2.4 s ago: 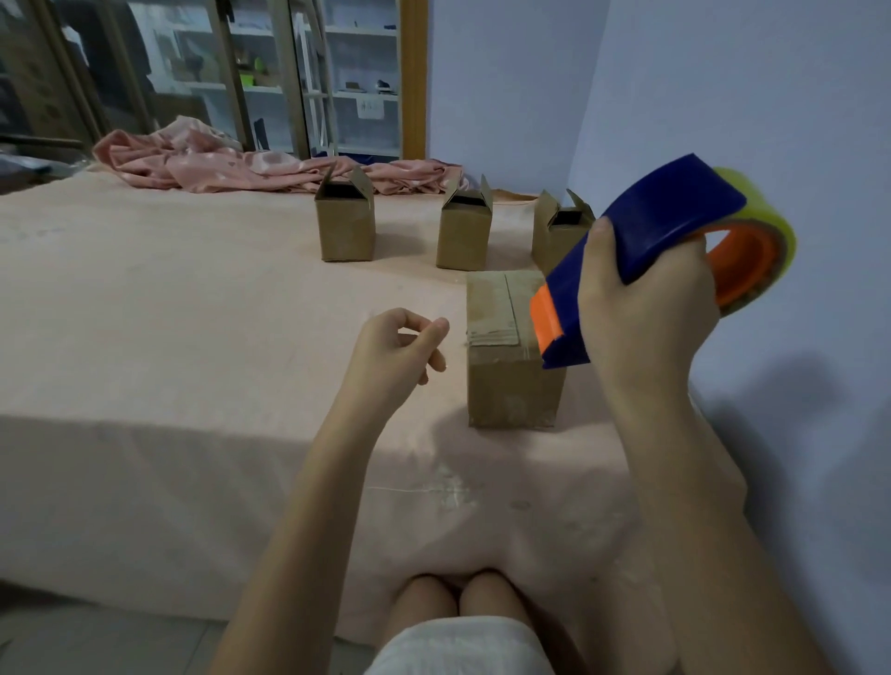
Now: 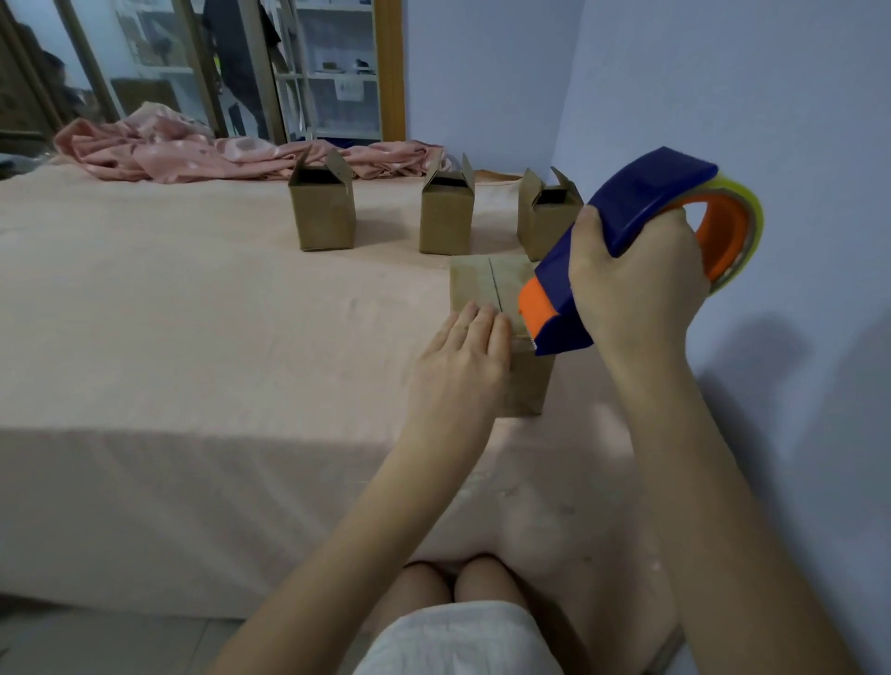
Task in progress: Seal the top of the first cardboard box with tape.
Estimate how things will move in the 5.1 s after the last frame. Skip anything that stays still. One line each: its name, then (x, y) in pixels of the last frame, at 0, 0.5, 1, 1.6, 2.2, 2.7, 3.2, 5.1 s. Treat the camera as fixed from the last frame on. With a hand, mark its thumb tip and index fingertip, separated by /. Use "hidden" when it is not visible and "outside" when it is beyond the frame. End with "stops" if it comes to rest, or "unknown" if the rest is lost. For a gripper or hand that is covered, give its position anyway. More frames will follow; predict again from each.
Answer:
blue and orange tape dispenser: (643, 237) (662, 265) (683, 279) (611, 307) (627, 306) (641, 296) (617, 291) (614, 362)
small cardboard box: (503, 334) (503, 334) (506, 334) (459, 330) (459, 329) (459, 330) (462, 329) (457, 335)
left hand: (489, 377)/(485, 333) (500, 390)/(494, 338) (511, 365)/(513, 296) (473, 353)/(475, 294) (468, 390)/(472, 323) (495, 372)/(505, 294) (484, 368)/(498, 310) (395, 291)/(373, 243)
right hand: (588, 201)/(617, 197) (657, 219)/(684, 219) (673, 231)/(693, 236) (615, 261)/(638, 268) (642, 265)/(677, 279) (644, 251)/(666, 252) (612, 254)/(610, 264) (704, 341)/(692, 293)

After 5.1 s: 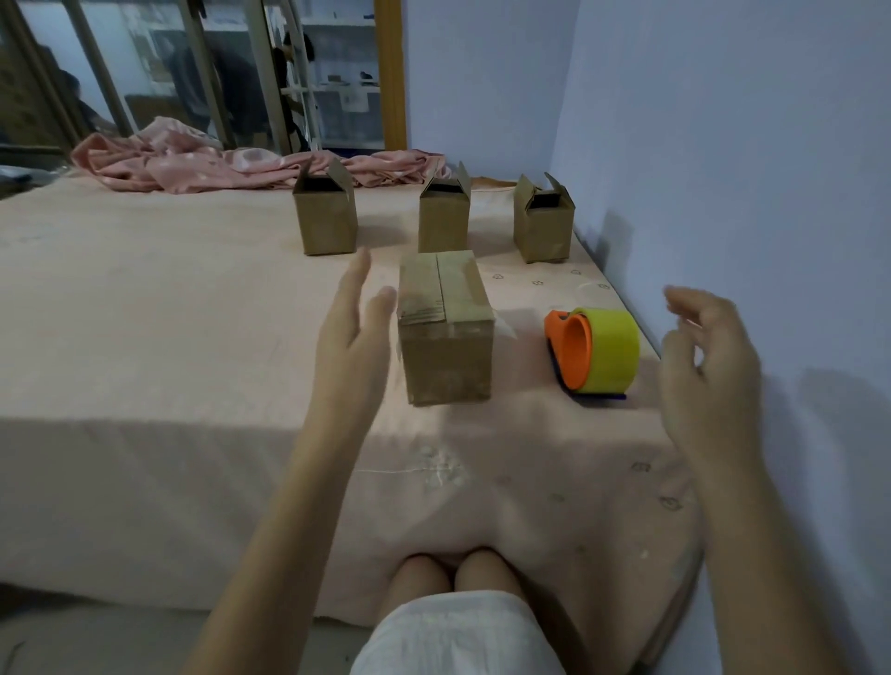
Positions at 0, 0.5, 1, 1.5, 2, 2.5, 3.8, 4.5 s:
small cardboard box: (445, 328) (451, 328) (456, 328) (451, 341) (457, 340) (458, 340) (461, 338) (387, 311)

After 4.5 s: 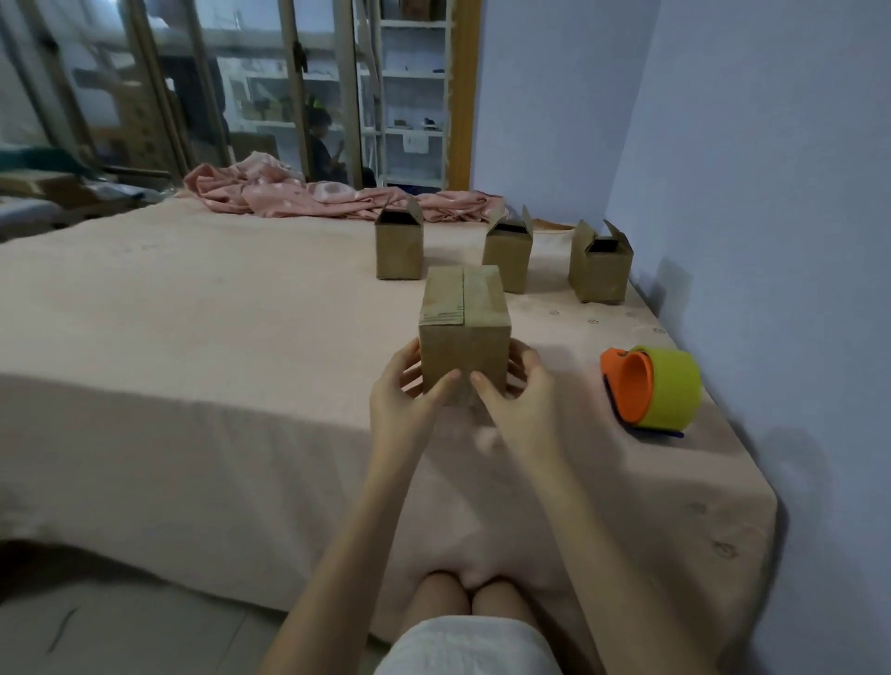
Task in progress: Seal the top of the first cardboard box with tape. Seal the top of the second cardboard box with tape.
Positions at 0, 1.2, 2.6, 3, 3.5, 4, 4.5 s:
small cardboard box: (464, 331) (260, 239) (300, 233) stops
small cardboard box: (400, 242) (400, 242) (397, 222) (404, 220) (468, 265) (540, 381) (550, 371)
left hand: (455, 372)/(428, 336) (291, 252)/(237, 248) (358, 258)/(348, 243) (363, 250)/(355, 247) (411, 232)/(386, 224) (477, 334)/(477, 308) (495, 330)/(482, 290)
right hand: (470, 370)/(495, 334) (340, 264)/(348, 259) (366, 240)/(426, 223) (390, 233)/(443, 215) (493, 293)/(529, 235) (588, 425)/(603, 358) (576, 404)/(607, 338)

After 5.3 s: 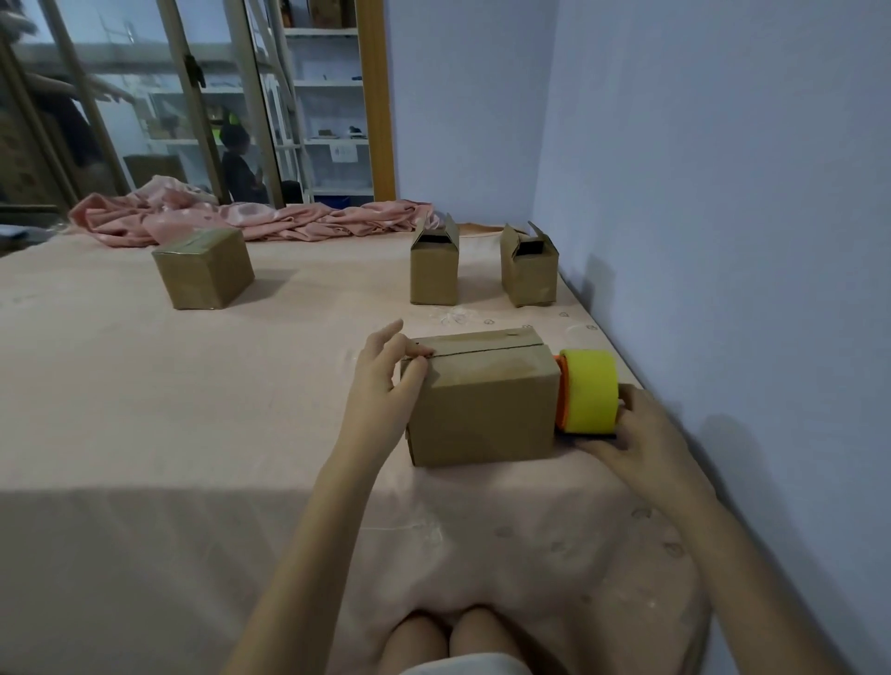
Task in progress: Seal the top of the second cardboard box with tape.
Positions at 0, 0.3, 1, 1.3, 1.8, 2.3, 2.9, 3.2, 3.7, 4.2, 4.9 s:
blue and orange tape dispenser: (586, 394) (643, 320) (498, 280) (496, 290) (494, 301) (490, 297) (497, 295) (501, 288) (517, 290) (563, 286) (537, 287)
left hand: (418, 356)/(435, 358) (444, 356)/(459, 336) (437, 356)/(457, 346) (412, 325)/(441, 327) (399, 304)/(433, 321) (398, 318)/(425, 339) (417, 316)/(427, 324) (429, 328)/(428, 334) (421, 325)/(430, 344) (407, 315)/(423, 333) (392, 324)/(402, 345)
right hand: (572, 438)/(578, 410) (599, 361)/(613, 343) (560, 240)/(539, 248) (563, 258)/(536, 264) (549, 245)/(523, 264) (493, 265)/(515, 267) (504, 264)/(529, 263) (497, 261)/(521, 253) (520, 252)/(543, 254) (542, 251)/(575, 245) (498, 265)/(543, 247)

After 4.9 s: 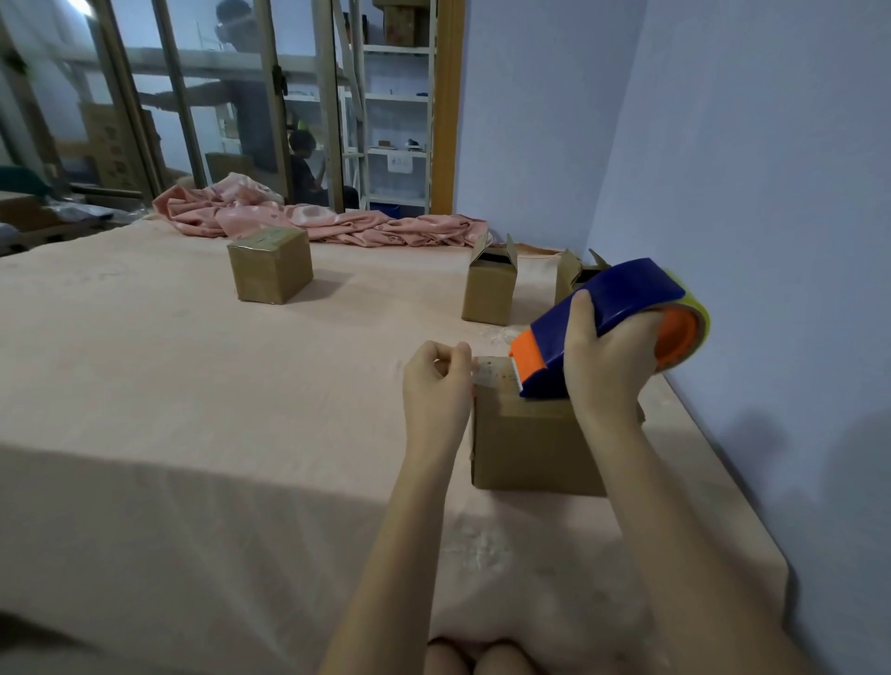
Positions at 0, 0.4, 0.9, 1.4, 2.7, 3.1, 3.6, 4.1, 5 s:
blue and orange tape dispenser: (611, 322) (597, 312) (597, 312) (600, 315) (661, 309) (651, 314) (617, 316) (621, 321) (659, 341)
small cardboard box: (548, 426) (548, 426) (548, 426) (548, 426) (553, 423) (551, 425) (530, 425) (525, 426) (532, 428)
left hand: (457, 342)/(465, 365) (451, 365)/(462, 382) (452, 383)/(459, 399) (503, 395)/(462, 365) (539, 434)/(492, 387) (532, 441)/(495, 391) (515, 412)/(510, 367) (585, 440)/(522, 344) (588, 440)/(530, 344)
right hand: (575, 295)/(622, 281) (547, 293)/(583, 275) (547, 295)/(586, 278) (552, 295)/(592, 278) (613, 293)/(653, 277) (594, 301)/(636, 277) (558, 301)/(595, 285) (568, 302)/(609, 280) (642, 312)/(662, 306)

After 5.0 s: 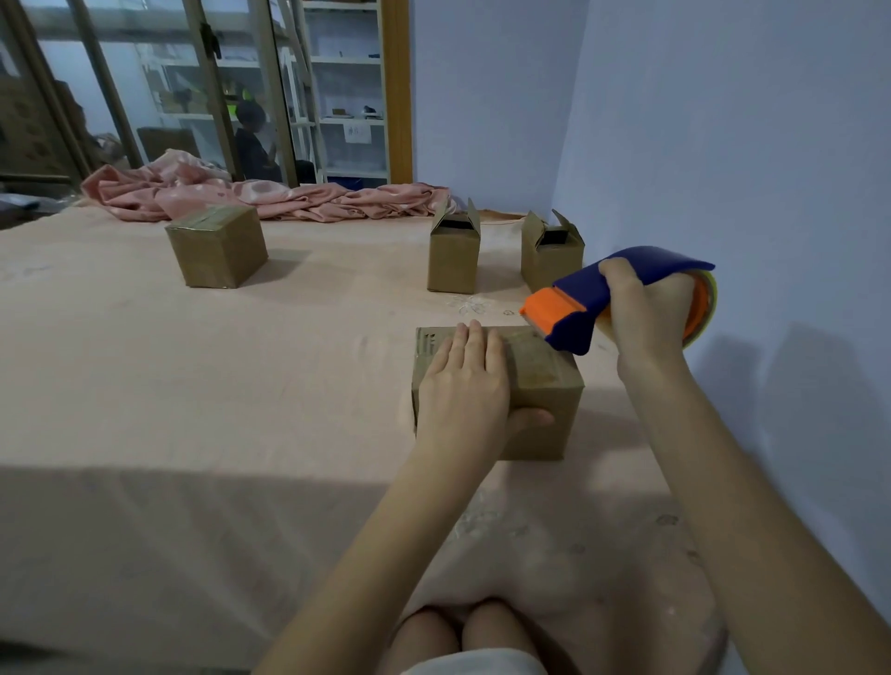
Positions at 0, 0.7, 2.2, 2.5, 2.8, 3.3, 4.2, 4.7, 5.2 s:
blue and orange tape dispenser: (621, 295) (712, 258) (619, 310) (608, 341) (640, 329) (591, 321) (605, 387) stops
small cardboard box: (497, 392) (494, 390) (444, 393) stops
left hand: (555, 400)/(493, 307) (557, 402)/(504, 308) (545, 382)/(521, 307) (549, 377)/(522, 307) (542, 378)/(509, 302) (544, 379)/(510, 303) (543, 378)/(508, 302) (528, 384)/(505, 303) (502, 325)/(479, 263)
right hand: (602, 266)/(622, 259) (682, 235)/(714, 230) (578, 289)/(619, 271) (558, 322)/(588, 314) (602, 290)/(621, 304) (569, 362)/(578, 334) (520, 339)/(525, 301) (519, 337)/(498, 327) (549, 372)/(534, 361)

